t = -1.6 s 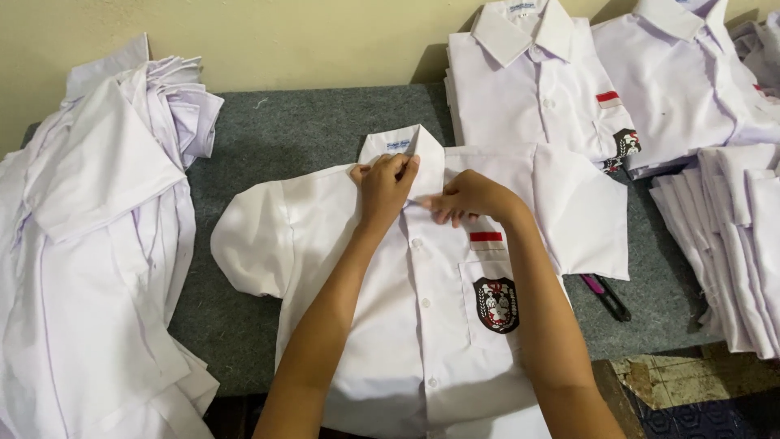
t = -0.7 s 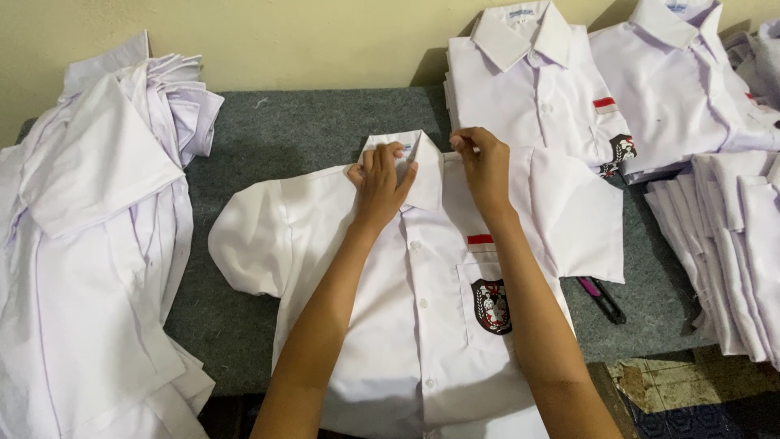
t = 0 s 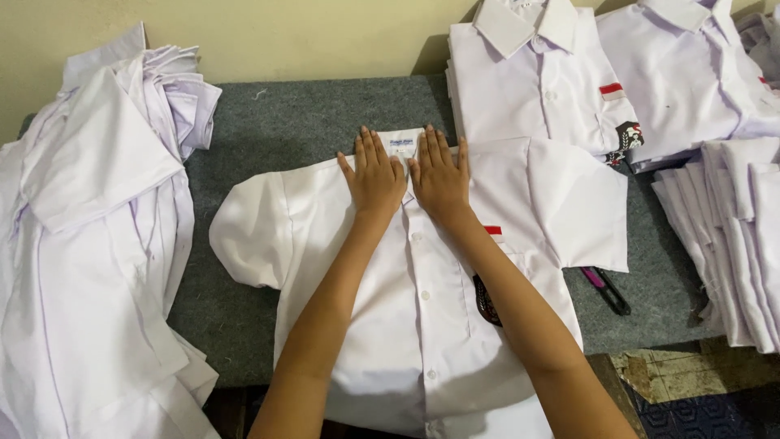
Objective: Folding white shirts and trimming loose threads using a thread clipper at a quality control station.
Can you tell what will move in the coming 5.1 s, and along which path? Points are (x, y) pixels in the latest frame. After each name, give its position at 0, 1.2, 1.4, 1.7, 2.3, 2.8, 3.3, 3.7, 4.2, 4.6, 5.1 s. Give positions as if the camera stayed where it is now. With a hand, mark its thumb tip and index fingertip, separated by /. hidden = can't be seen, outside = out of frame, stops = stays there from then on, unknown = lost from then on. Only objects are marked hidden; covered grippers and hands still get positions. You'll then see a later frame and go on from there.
left hand: (395, 159)/(375, 134) (211, 261)/(205, 253) (205, 260)/(205, 250) (205, 251)/(173, 225) (216, 241)/(173, 227) (303, 233)/(307, 208) (289, 211)/(279, 183) (261, 183)/(273, 176) (279, 179)/(276, 178) (249, 173)/(249, 136) (392, 205)/(412, 188)
right hand: (409, 160)/(423, 137) (603, 196)/(627, 195) (605, 200)/(630, 187) (622, 201)/(638, 179) (641, 212)/(665, 197) (554, 235)/(552, 224) (557, 235)/(551, 226) (555, 235)/(550, 225) (554, 235)/(550, 226) (556, 233)/(553, 225) (606, 278)/(607, 269)

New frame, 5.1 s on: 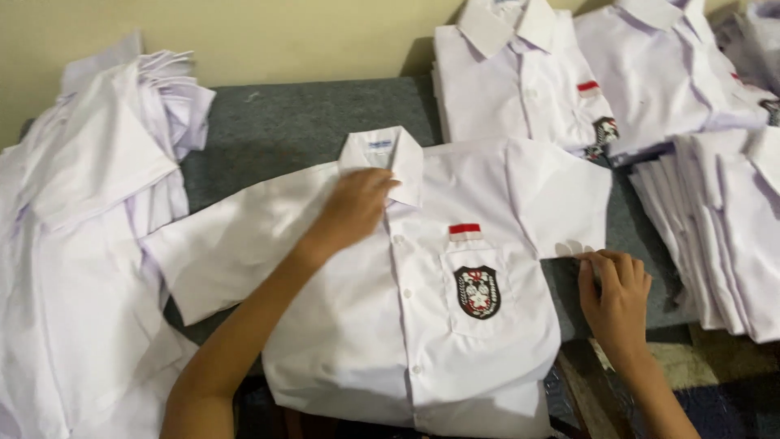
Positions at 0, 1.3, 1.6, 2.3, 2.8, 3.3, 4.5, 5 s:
white short-sleeved shirt with crest: (403, 285) (403, 285) (403, 285) (401, 291) (404, 312) stops
black and pink thread clipper: (597, 283) (588, 223) (610, 213) (569, 302) (624, 238) (664, 242) (496, 224) (593, 244)
left hand: (377, 200)/(397, 184) (499, 261)/(507, 226) (496, 274)/(507, 241) (283, 342)/(264, 334) (243, 278)/(234, 261) (235, 228)/(227, 225) (387, 210)/(387, 176) (430, 198)/(438, 170)
right hand: (583, 266)/(583, 257) (547, 209)/(532, 202) (576, 193)/(562, 191) (540, 301)/(556, 322) (597, 229)/(619, 232) (627, 239)/(651, 229) (501, 228)/(487, 196) (590, 249)/(581, 215)

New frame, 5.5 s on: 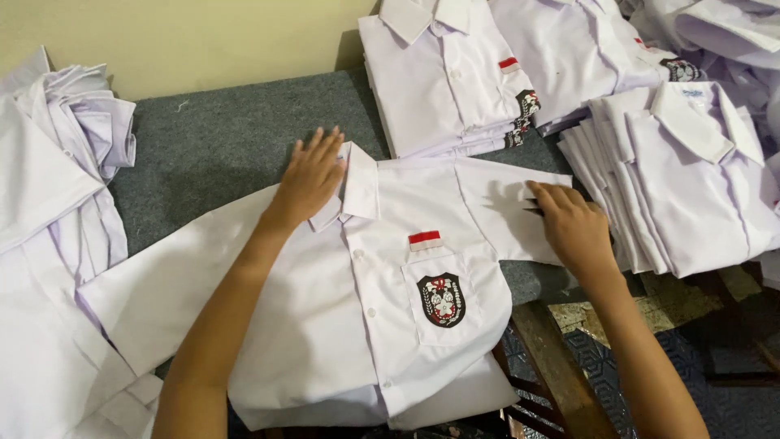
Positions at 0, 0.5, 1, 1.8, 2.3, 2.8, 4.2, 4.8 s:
black and pink thread clipper: (539, 209) (415, 195) (379, 174) (368, 182) (397, 157) (404, 154) (517, 211) (542, 212)
left hand: (346, 165)/(344, 138) (319, 175)/(321, 150) (362, 207)/(364, 196) (357, 197)/(359, 195) (363, 208)/(359, 203) (326, 183)/(317, 167) (441, 290)/(453, 280) (455, 224)/(469, 197)
right hand: (547, 206)/(532, 182) (411, 203)/(416, 204) (380, 193)/(394, 214) (371, 196)/(370, 188) (393, 166)/(399, 167) (408, 153)/(409, 173) (511, 212)/(504, 202) (532, 207)/(524, 196)

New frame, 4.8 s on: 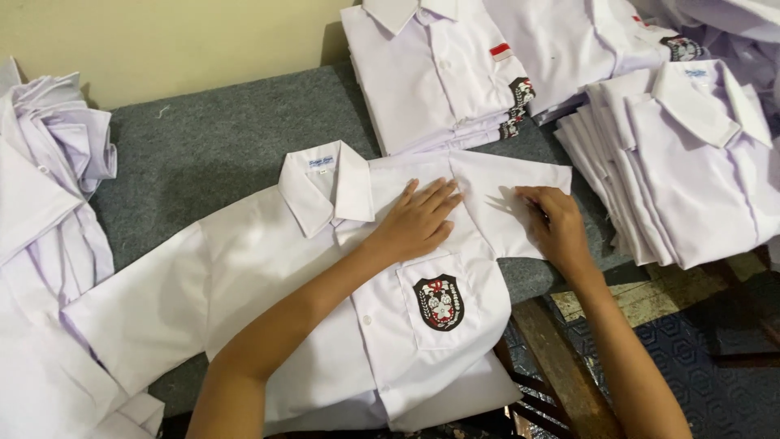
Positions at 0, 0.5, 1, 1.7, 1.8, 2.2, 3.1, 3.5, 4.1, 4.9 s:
black and pink thread clipper: (536, 211) (588, 196) (610, 181) (503, 204) (495, 212) stops
left hand: (449, 224)/(462, 194) (518, 175)/(523, 150) (486, 150)/(496, 158) (420, 169)/(429, 181) (417, 169)/(427, 181) (420, 165)/(432, 175) (471, 138)/(482, 142) (477, 137)/(485, 141) (468, 150)/(504, 141) (438, 158)/(443, 161)
right hand: (527, 202)/(518, 191) (562, 183)/(564, 180) (603, 185)/(605, 170) (481, 211)/(499, 191) (485, 208)/(490, 198) (448, 276)/(472, 200) (552, 204)/(543, 224) (469, 239)/(487, 196) (486, 194)/(488, 190) (560, 198)/(572, 211)

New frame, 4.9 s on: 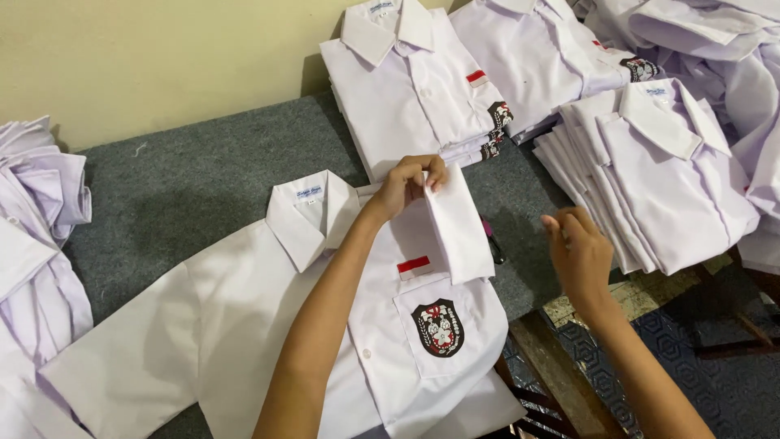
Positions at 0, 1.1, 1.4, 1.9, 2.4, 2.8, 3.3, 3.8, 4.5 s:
left hand: (424, 184)/(429, 187) (425, 193)/(428, 196) (431, 194)/(434, 198) (421, 190)/(424, 194) (402, 191)/(402, 198) (403, 191)/(403, 197) (438, 195)/(455, 164) (487, 228)/(492, 197) (486, 228)/(488, 199)
right hand: (543, 215)/(556, 227) (454, 261)/(452, 249) (461, 247)/(461, 250) (533, 226)/(529, 249) (475, 283)/(481, 243) (483, 276)/(480, 271) (541, 256)/(549, 273) (528, 245)/(516, 223) (485, 212)/(488, 190)

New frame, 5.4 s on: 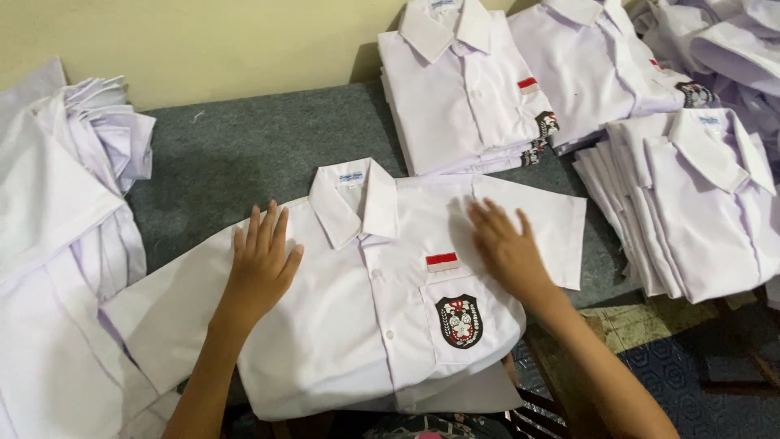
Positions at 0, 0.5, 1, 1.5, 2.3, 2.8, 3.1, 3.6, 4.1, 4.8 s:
white short-sleeved shirt with crest: (383, 322) (383, 322) (383, 322) (383, 322) (377, 319) (367, 321) (335, 310) (289, 317) (315, 299) (321, 11)
left hand: (302, 247)/(291, 213) (220, 268)/(235, 241) (229, 264)/(226, 237) (387, 218)/(393, 186) (509, 189)/(500, 181) (378, 149)/(376, 151) (259, 157)/(256, 159) (197, 238)/(194, 235) (182, 209)/(197, 191) (231, 113)/(205, 67)
right hand: (480, 243)/(467, 216) (445, 252)/(441, 221) (454, 255)/(440, 229) (382, 340)/(367, 308) (502, 343)/(536, 353) (479, 338)/(477, 333) (420, 377)/(418, 325) (347, 400)/(354, 341) (376, 335)/(371, 307) outside

